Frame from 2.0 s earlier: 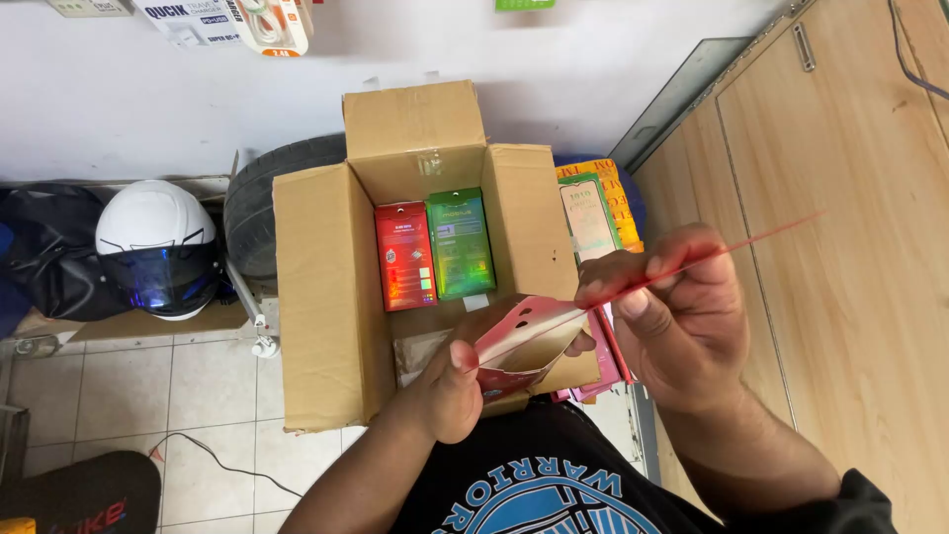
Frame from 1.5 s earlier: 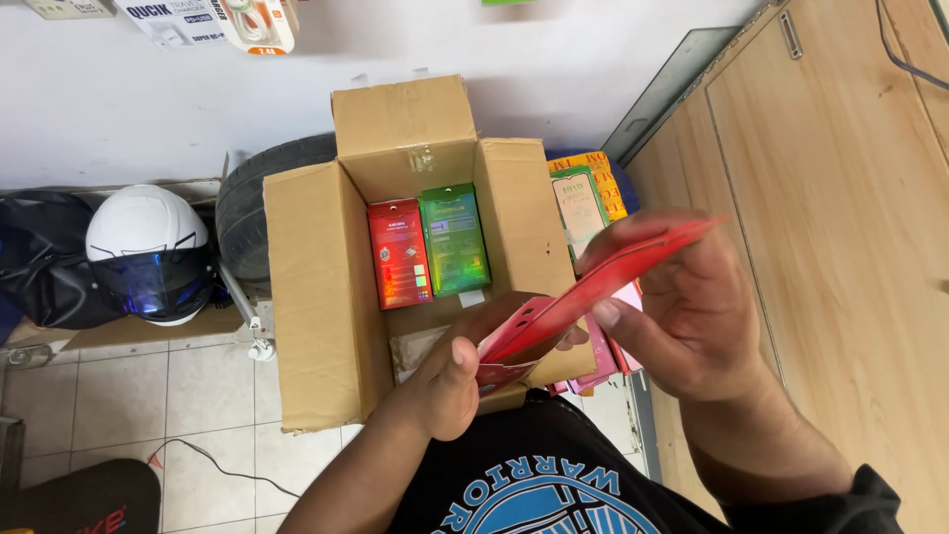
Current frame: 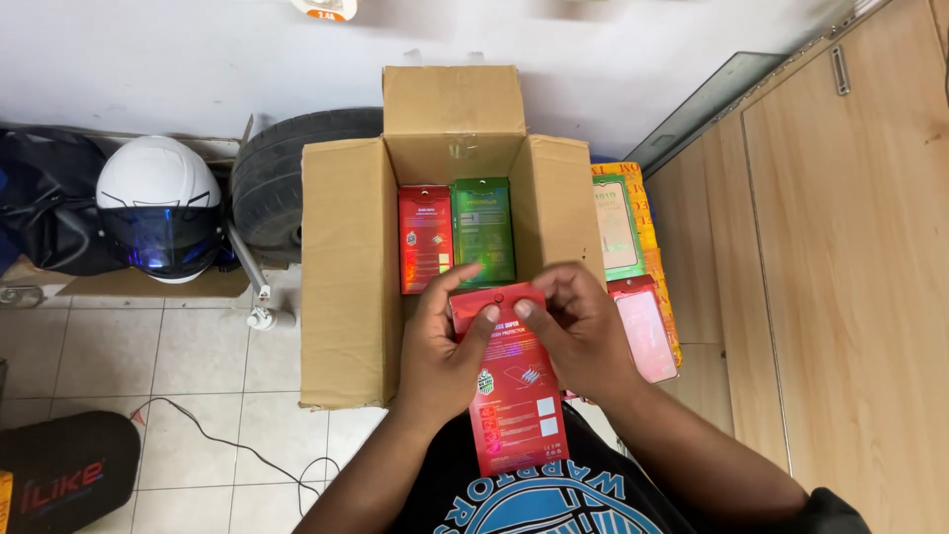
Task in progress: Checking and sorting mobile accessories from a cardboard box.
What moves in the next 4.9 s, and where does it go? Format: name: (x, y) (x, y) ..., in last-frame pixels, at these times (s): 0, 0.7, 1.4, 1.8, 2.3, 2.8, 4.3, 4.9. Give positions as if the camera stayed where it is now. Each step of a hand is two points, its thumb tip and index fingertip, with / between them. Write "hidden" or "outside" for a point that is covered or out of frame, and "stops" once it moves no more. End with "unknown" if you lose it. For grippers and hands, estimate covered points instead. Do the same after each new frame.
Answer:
red holographic screen protector sleeve: (509, 380) (473, 283) (424, 221) (425, 230) stops
red Ceramics sleeve: hidden hidden hidden hidden (635, 302) (676, 284) (571, 347) (570, 344)
orange screen protector sheet: hidden hidden hidden hidden hidden (682, 304) (767, 320) (727, 329)
left hand: (494, 310)/(485, 272) (404, 293)/(378, 257) (434, 303)/(411, 264) (491, 305)/(468, 269) (607, 341)/(608, 310) (631, 317)/(628, 269) (549, 391)/(566, 308) (543, 383)/(562, 308)
right hand: (524, 305)/(532, 292) (494, 284)/(499, 243) (424, 286)/(418, 253) (525, 267)/(541, 242) (621, 341)/(661, 316) (658, 340)/(717, 301) (732, 336)/(729, 310) (672, 331)/(696, 314)

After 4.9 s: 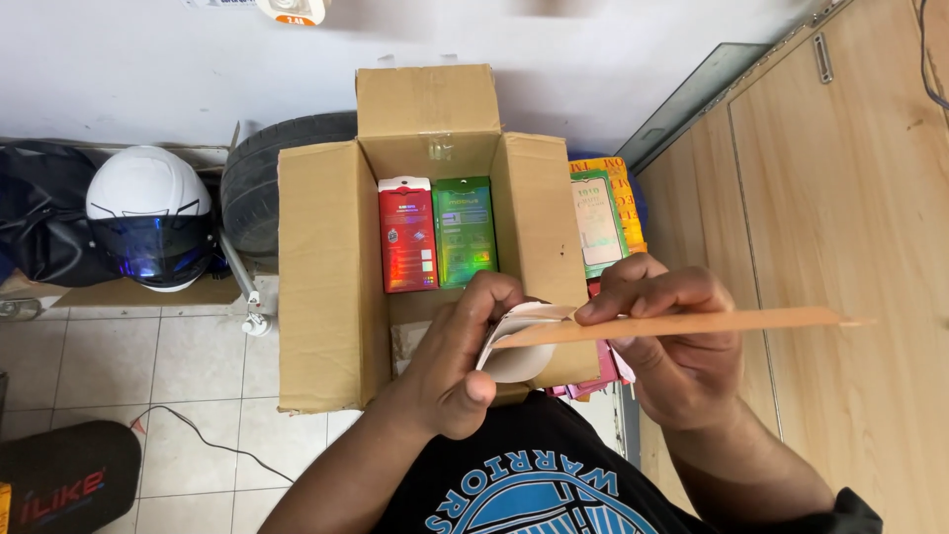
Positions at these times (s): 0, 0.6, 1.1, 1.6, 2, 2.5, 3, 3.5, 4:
red Ceramics sleeve: (519, 344) (518, 342) (531, 349) (523, 348) (501, 346) (501, 365) (456, 338) (405, 230) (407, 231)
orange screen protector sheet: (675, 323) (651, 351) (593, 327) (541, 332) (499, 348) hidden hidden hidden hidden
left hand: (480, 386)/(519, 307) (469, 367)/(526, 320) (482, 368)/(532, 328) (473, 364)/(530, 326) (439, 348)/(519, 325) (496, 318)/(501, 313) (384, 311)/(352, 265) (409, 329)/(386, 294) (407, 328)/(391, 301)
right hand: (621, 327)/(645, 309) (603, 349)/(627, 323) (613, 333)/(687, 259) (616, 294)/(615, 274) (564, 360)/(548, 292) (530, 312)/(532, 302) (481, 358)/(450, 321) (399, 281)/(407, 237) (404, 304)/(407, 279)

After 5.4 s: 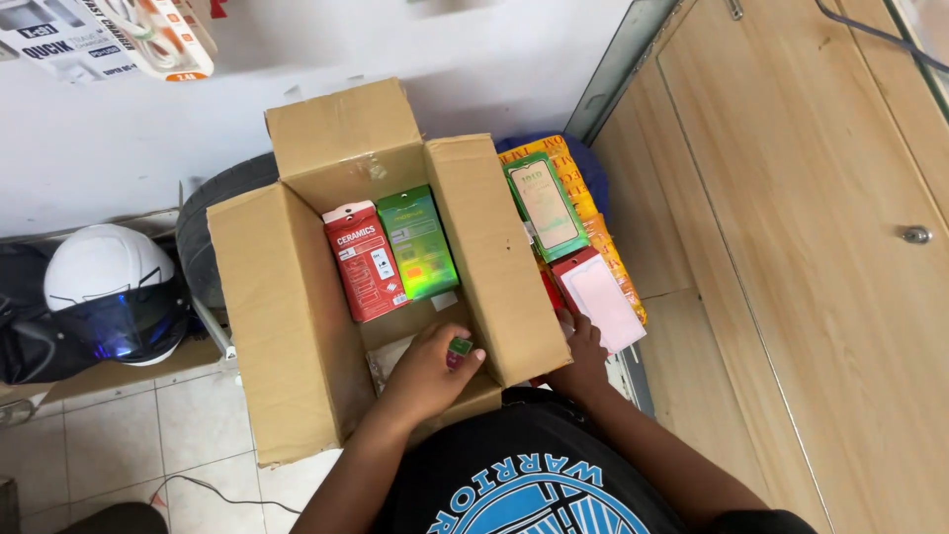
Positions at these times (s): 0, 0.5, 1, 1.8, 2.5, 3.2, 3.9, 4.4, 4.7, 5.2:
red holographic screen protector sleeve: (550, 292) (557, 292) (569, 298) (385, 368) (277, 401) (309, 413) (308, 429) (305, 455) (298, 472) (291, 493)
red screen protector sheet: hidden hidden hidden (433, 372) (583, 300) (552, 279) (549, 308) (508, 316) (495, 320) (429, 364)
left hand: (481, 354)/(463, 336) (480, 349)/(464, 332) (474, 346)/(460, 330) (348, 325)/(427, 294) (266, 428)/(371, 342) (287, 439)/(438, 333) (302, 439)/(448, 336) (310, 450)/(460, 355) (316, 452)/(462, 368) (325, 448)/(463, 370)
right hand: (536, 356)/(560, 309) (539, 363)/(554, 319) (551, 358)/(586, 309) (448, 442)/(461, 363) (517, 339)/(520, 309) (485, 328)/(490, 306) (481, 340)/(489, 324) (482, 357)/(481, 301) (494, 339)/(496, 315) (469, 382)/(462, 283)

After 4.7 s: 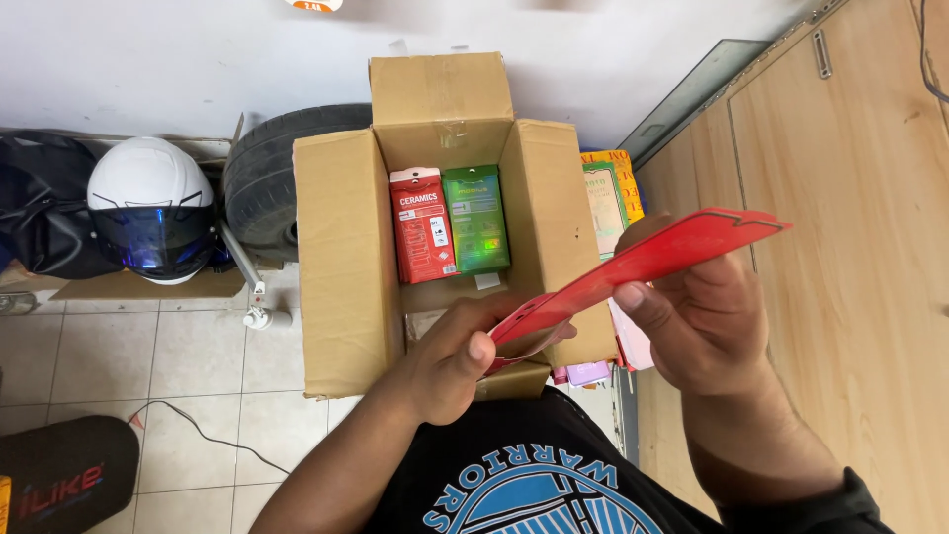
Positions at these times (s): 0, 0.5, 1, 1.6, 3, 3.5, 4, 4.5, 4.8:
red holographic screen protector sleeve: (525, 335) (523, 344) (514, 338) (505, 366) (419, 222) stops
red screen protector sheet: (630, 271) (565, 297) hidden hidden hidden hidden hidden hidden hidden
left hand: (474, 346)/(560, 319) (474, 346)/(558, 322) (463, 335)/(549, 308) (503, 329)/(511, 321) (415, 293)/(431, 274) (390, 300)/(420, 275) (391, 299)/(420, 272) (561, 350)/(557, 319) (581, 359)/(576, 322)
right hand: (624, 289)/(633, 267) (598, 321)/(623, 226) (560, 329)/(563, 313) (562, 329)/(534, 318) (430, 296)/(425, 265) (427, 323)/(427, 319) (431, 310)/(438, 300) (624, 255)/(637, 251) (603, 275)/(625, 262)

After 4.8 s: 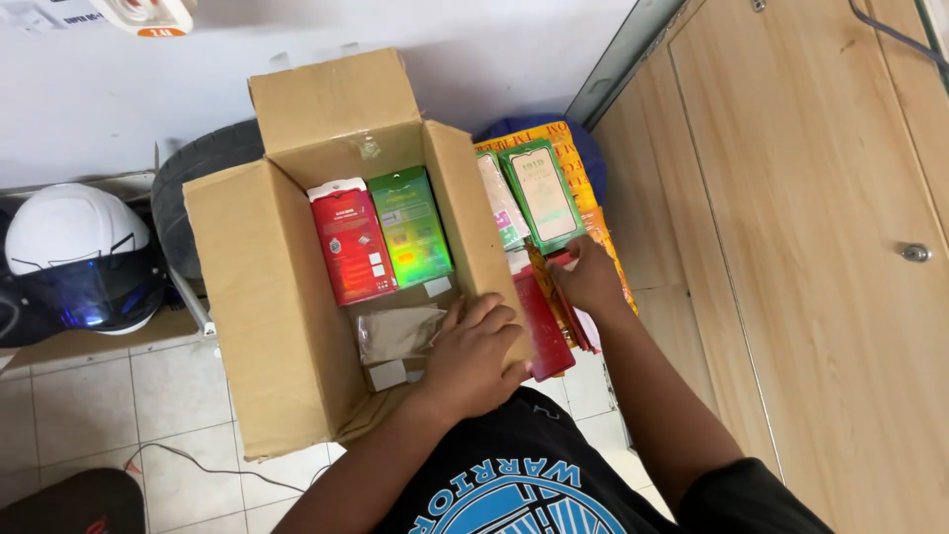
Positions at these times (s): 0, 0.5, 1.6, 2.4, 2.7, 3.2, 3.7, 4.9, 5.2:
red holographic screen protector sleeve: (540, 319) (531, 289) (601, 294) (772, 293) (797, 286) (813, 283) (836, 291) (825, 313) (842, 313)
red screen protector sheet: hidden hidden (572, 334) (802, 288) (806, 313) (786, 270) (771, 268) stops
left hand: (527, 370)/(517, 331) (544, 345)/(520, 329) (508, 259)/(574, 247) (608, 360)/(615, 269) (616, 372)/(623, 269) (600, 349)/(632, 281) stops
right hand: (551, 263)/(572, 243) (520, 343)/(545, 287) (583, 350)/(587, 297) (790, 289)/(815, 271) (796, 305)/(787, 292) (749, 299)/(748, 271) (722, 296)/(734, 274) stops

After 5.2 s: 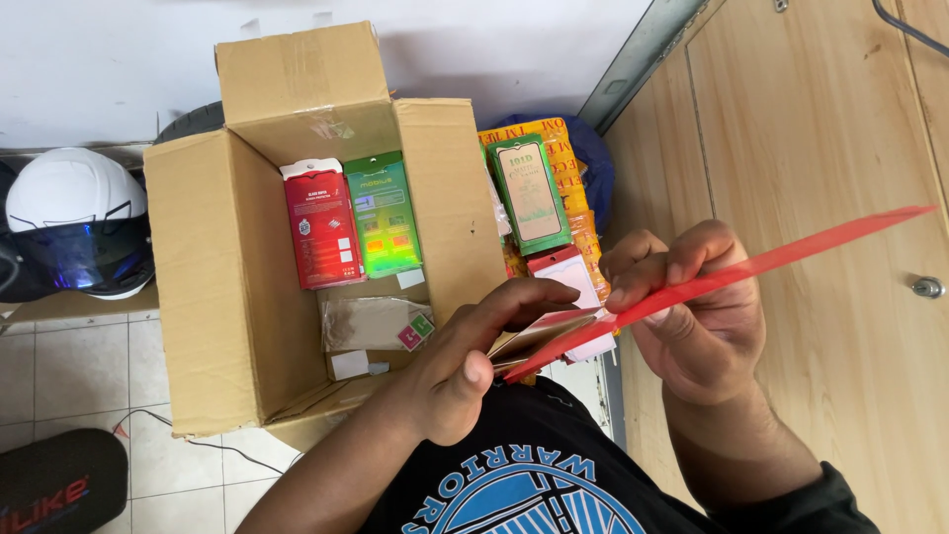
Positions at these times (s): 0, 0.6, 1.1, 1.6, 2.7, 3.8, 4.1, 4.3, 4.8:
red holographic screen protector sleeve: (543, 337) (542, 337) (542, 339) (541, 343) (534, 346) (330, 414) (305, 398) (275, 408) (311, 400)
red screen protector sheet: (715, 282) (719, 283) (719, 284) (718, 288) (648, 309) hidden hidden hidden hidden
left hand: (472, 363)/(567, 291) (471, 362)/(563, 291) (471, 367)/(563, 294) (470, 370)/(560, 296) (466, 361)/(560, 302) (257, 357)/(389, 338) (229, 380)/(371, 338) (207, 376)/(358, 339) (291, 351)/(323, 335)
right hand: (656, 307)/(678, 283) (659, 311)/(681, 286) (662, 314)/(681, 286) (658, 319)/(678, 290) (644, 317)/(675, 246) (361, 383)/(360, 358) (339, 379)/(336, 373) (289, 409)/(275, 385) (340, 344)/(344, 312)

